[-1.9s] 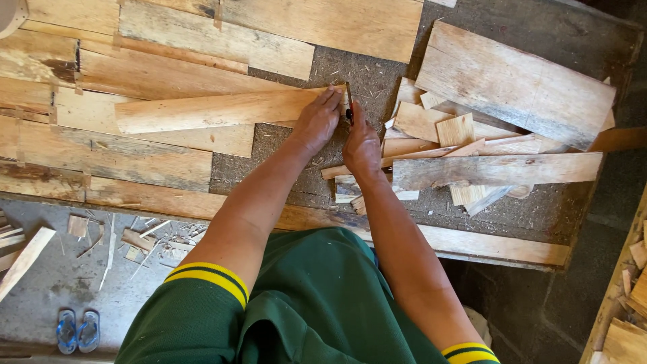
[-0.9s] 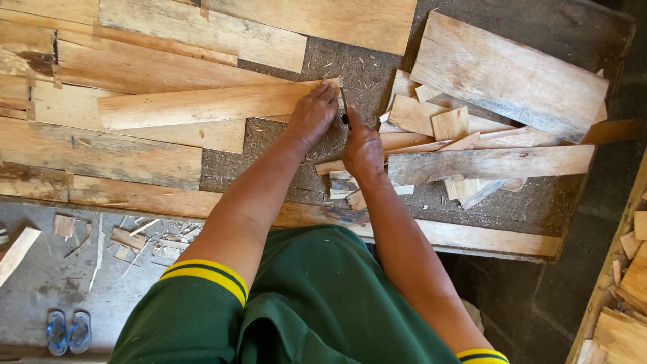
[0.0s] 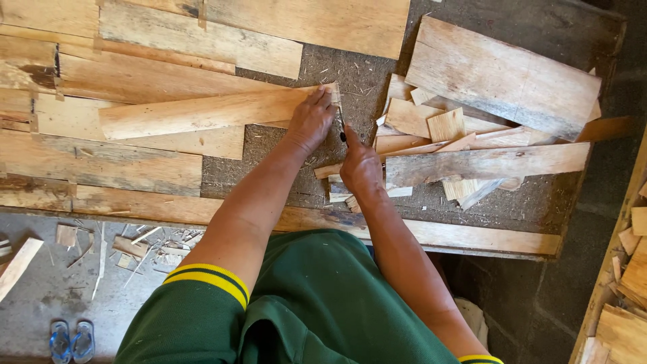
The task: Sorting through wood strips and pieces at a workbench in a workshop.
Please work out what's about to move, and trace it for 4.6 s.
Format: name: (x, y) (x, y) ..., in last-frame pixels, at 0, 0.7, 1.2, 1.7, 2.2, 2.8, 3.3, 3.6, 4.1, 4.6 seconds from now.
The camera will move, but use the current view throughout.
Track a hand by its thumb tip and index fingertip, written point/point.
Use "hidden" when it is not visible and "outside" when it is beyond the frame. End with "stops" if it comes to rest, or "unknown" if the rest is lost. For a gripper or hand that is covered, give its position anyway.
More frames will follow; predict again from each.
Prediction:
red utility knife: (345, 136) (349, 125) (340, 111) (339, 109) (341, 121) (347, 143) (340, 113) stops
right hand: (351, 150)/(348, 127) (351, 140)/(353, 114) (344, 128)/(347, 96) (345, 124)/(344, 96) (347, 135)/(344, 110) (355, 158)/(352, 132) (345, 125)/(346, 99) (344, 125)/(346, 97) (343, 123)/(345, 96) (343, 126)/(341, 99)

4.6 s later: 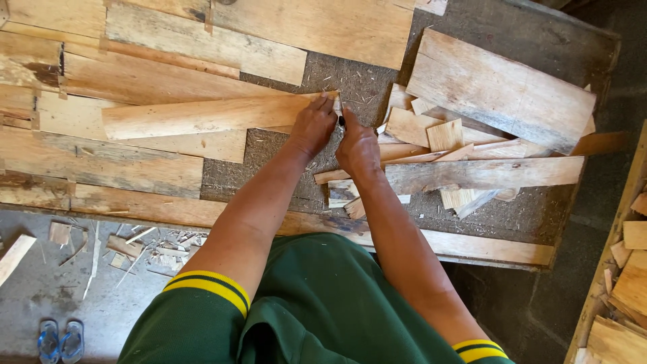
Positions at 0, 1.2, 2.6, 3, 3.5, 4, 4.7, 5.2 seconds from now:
red utility knife: (343, 121) (349, 127) (346, 134) (351, 151) (346, 121) (343, 126) (349, 124) (346, 119)
right hand: (349, 135)/(348, 108) (352, 138)/(354, 114) (353, 147)/(349, 124) (358, 160)/(356, 138) (348, 134)/(351, 107) (350, 142)/(348, 116) (353, 135)/(355, 110) (349, 132)/(353, 106)

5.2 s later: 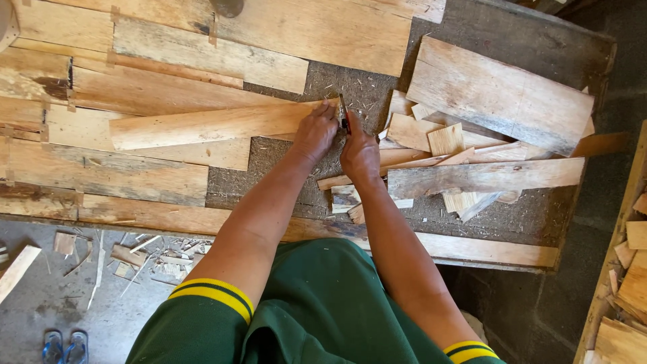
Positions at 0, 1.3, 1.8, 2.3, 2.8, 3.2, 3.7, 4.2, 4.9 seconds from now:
long pale wood strip: (224, 124) (229, 126) (244, 146) (277, 231) (283, 223) (298, 56) (409, 123) (436, 117) (469, 118)
red utility knife: (347, 124) (356, 184) (348, 197) stops
left hand: (331, 124)/(334, 119) (339, 133)/(339, 90) (353, 153)/(356, 110) (338, 163)/(333, 160) (342, 164)/(342, 148) (295, 23)/outside (256, 112)/(255, 103) (313, 152)/(291, 103) (343, 145)/(340, 108)
right hand: (350, 136)/(352, 111) (362, 192)/(365, 185) (352, 146)/(364, 135) (384, 150)/(381, 141) (402, 143)/(405, 128) (319, 245)/(370, 166) (457, 143)/(441, 100) (473, 124)/(452, 93) (496, 120)/(480, 93)

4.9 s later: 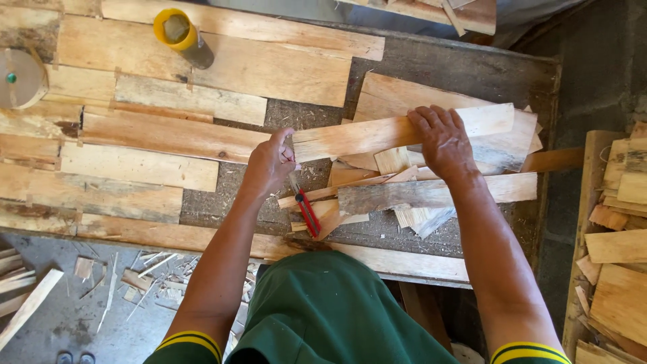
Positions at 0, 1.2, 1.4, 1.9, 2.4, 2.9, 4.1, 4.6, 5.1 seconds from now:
long pale wood strip: (402, 131) (458, 51) (460, 53) stops
left hand: (298, 163)/(291, 132) (377, 80)/(380, 58) (377, 83)/(375, 61) (383, 76)/(378, 61) (378, 69)/(380, 52) (373, 67)/(377, 53) (366, 75)/(374, 44) (368, 74)/(379, 46) (368, 73)/(380, 44)
right hand: (430, 132)/(411, 110) (472, 64)/(462, 43) (466, 72)/(461, 45) (459, 77)/(461, 50) (461, 80)/(463, 55) (461, 80)/(464, 53) (396, 74)/(385, 53) stops

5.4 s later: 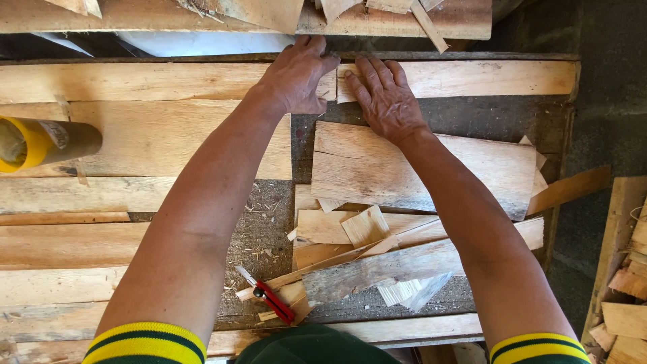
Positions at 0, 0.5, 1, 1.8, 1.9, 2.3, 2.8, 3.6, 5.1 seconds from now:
long pale wood strip: (456, 79) (458, 78) (460, 76) (462, 75) (462, 73) (461, 75) (458, 70) (477, 64) (477, 64)
left hand: (319, 109)/(333, 61) (319, 103)/(322, 60) (315, 98)/(334, 86) (316, 101)/(339, 85) (311, 106)/(339, 87) (326, 111)/(333, 95) (330, 97)/(333, 81) (318, 106)/(331, 95) (206, 306)/(193, 297)
right hand: (365, 99)/(349, 71) (368, 99)/(348, 72) (373, 98)/(348, 68) (369, 95)/(353, 77) (367, 92)/(353, 76) (369, 95)/(355, 75) (467, 81)/(498, 52) (471, 164)/(509, 140) (252, 211)/(229, 199)

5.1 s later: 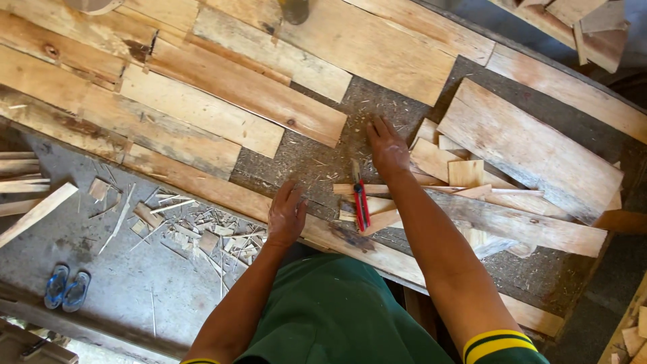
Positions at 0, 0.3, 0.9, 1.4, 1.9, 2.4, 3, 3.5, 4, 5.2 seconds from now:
red utility knife: (361, 204) (361, 204) (361, 204) (361, 204) (361, 204) (369, 207) (378, 211) (366, 221) hidden (378, 202)
long gray-stained wood strip: (514, 224) (514, 224) (514, 224) (515, 234) (517, 238) (518, 239) (520, 245) (493, 233) (476, 229) (553, 202)
left hand: (303, 203)/(301, 188) (291, 210)/(289, 193) (268, 184)/(265, 173) (335, 205)/(336, 194) (364, 227)/(367, 206) (397, 254)/(408, 205) (380, 226)/(385, 191) (365, 194)/(373, 191) (381, 211)/(382, 196) (385, 223)/(384, 211)
right hand: (378, 141)/(368, 123) (388, 130)/(379, 127) (301, 223)/(296, 208) (440, 226)/(448, 215) (461, 251)/(506, 209) (466, 245)/(511, 196) (478, 248)/(507, 218) (443, 243)/(468, 205) (579, 260)/(615, 263) (565, 233)/(561, 214)

